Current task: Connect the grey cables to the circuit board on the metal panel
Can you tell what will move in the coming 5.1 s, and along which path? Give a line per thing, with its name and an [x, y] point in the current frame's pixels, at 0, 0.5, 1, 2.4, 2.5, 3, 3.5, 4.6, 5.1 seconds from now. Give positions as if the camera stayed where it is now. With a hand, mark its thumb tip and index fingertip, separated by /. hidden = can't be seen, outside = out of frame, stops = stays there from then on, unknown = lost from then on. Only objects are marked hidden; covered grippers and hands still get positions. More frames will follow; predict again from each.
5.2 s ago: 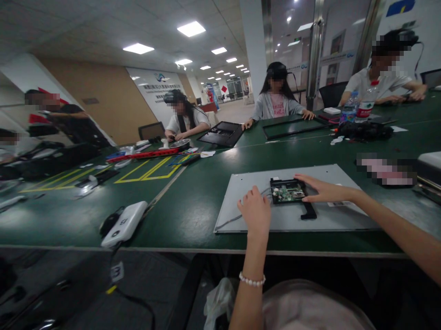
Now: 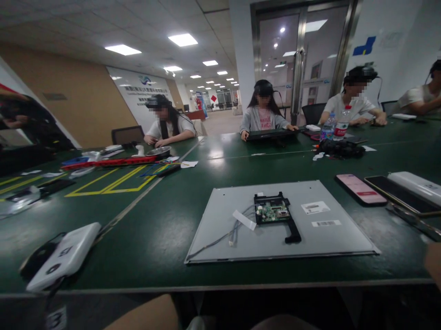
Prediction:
grey metal panel: [274, 221] [274, 221] [274, 221] [274, 222] [274, 222] [273, 223] [261, 222] [229, 223] [227, 226]

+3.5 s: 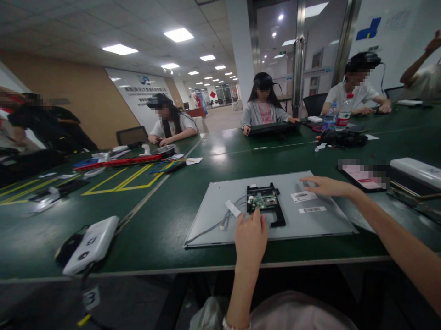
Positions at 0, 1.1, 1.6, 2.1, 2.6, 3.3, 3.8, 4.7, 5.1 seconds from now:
grey metal panel: [265, 209] [235, 211] [233, 213] [222, 211] [214, 211] [204, 209] stops
circuit board in black bracket: [263, 200] [263, 200] [263, 200] [263, 200] [263, 200] [263, 200] [200, 200] [195, 194] [193, 192]
left hand: [261, 218]/[260, 212] [285, 232]/[284, 215] [282, 232]/[280, 213] [266, 225]/[274, 206] [265, 224]/[271, 204] [256, 223]/[260, 204] [206, 212]/[204, 211] [192, 199]/[189, 199] [169, 198]/[172, 200]
right hand: [306, 190]/[299, 181] [277, 217]/[268, 197] [294, 242]/[273, 209] [273, 236]/[260, 213] [264, 229]/[249, 214] [250, 226]/[237, 211] [244, 225]/[235, 211] stops

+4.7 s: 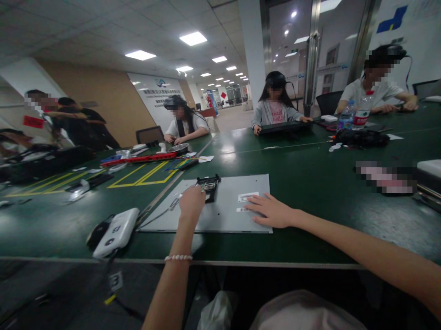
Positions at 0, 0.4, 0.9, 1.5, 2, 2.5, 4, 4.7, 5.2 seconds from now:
grey metal panel: [214, 204] [214, 204] [214, 204] [214, 204] [214, 204] [219, 204] [237, 206] stops
circuit board in black bracket: [207, 189] [205, 187] [205, 187] [209, 187] [210, 186] [213, 187] [228, 189] stops
left hand: [204, 194]/[202, 194] [183, 192]/[186, 194] [212, 172]/[213, 173] [203, 182]/[203, 181] [206, 184]/[205, 183] [209, 182]/[205, 180] [199, 185]/[194, 185] [226, 178]/[226, 181] [208, 177]/[208, 173]

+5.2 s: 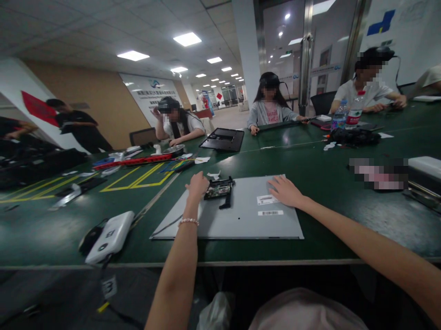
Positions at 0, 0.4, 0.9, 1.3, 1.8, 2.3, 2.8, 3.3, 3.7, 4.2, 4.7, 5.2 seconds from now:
grey metal panel: [233, 207] [234, 207] [248, 207] [257, 206] [260, 206] [266, 206] [273, 206] [277, 208] [282, 208] [288, 209] [290, 209] [294, 210]
left hand: [204, 178]/[204, 174] [196, 188]/[192, 186] [200, 188]/[200, 187] [205, 189]/[204, 190] [204, 191]/[201, 191] [211, 193]/[207, 197] [215, 191]/[211, 197] [219, 193]/[214, 198] [221, 193]/[216, 199] [226, 191]/[220, 198] stops
right hand: [270, 190]/[269, 182] [271, 190]/[270, 181] [283, 183]/[281, 174] [289, 181]/[287, 174] [295, 177]/[291, 171] [302, 166]/[298, 165] [306, 167]/[303, 168] [308, 164]/[304, 165] [311, 167]/[309, 168] [312, 175]/[312, 172] [302, 174]/[303, 166] [279, 187]/[274, 167]

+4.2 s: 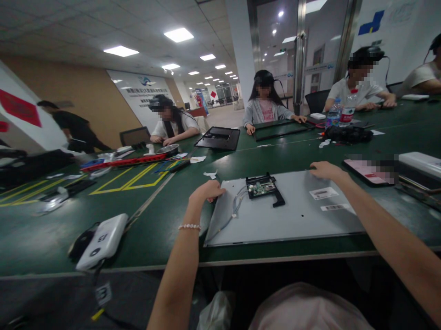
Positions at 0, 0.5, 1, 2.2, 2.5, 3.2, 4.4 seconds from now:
circuit board in black bracket: [262, 187] [262, 187] [262, 187] [281, 192] [283, 192] [286, 195] [286, 196]
left hand: [224, 190]/[218, 197] [224, 188]/[219, 197] [226, 188]/[221, 197] [228, 183]/[224, 189] [236, 180]/[234, 185] [215, 182]/[214, 175] [218, 182]/[219, 178]
right hand: [309, 172]/[309, 169] [300, 171]/[300, 164] [277, 185]/[272, 165] [291, 202]/[278, 174] [293, 203]/[280, 175] [298, 206]/[282, 177] [290, 176]/[284, 172]

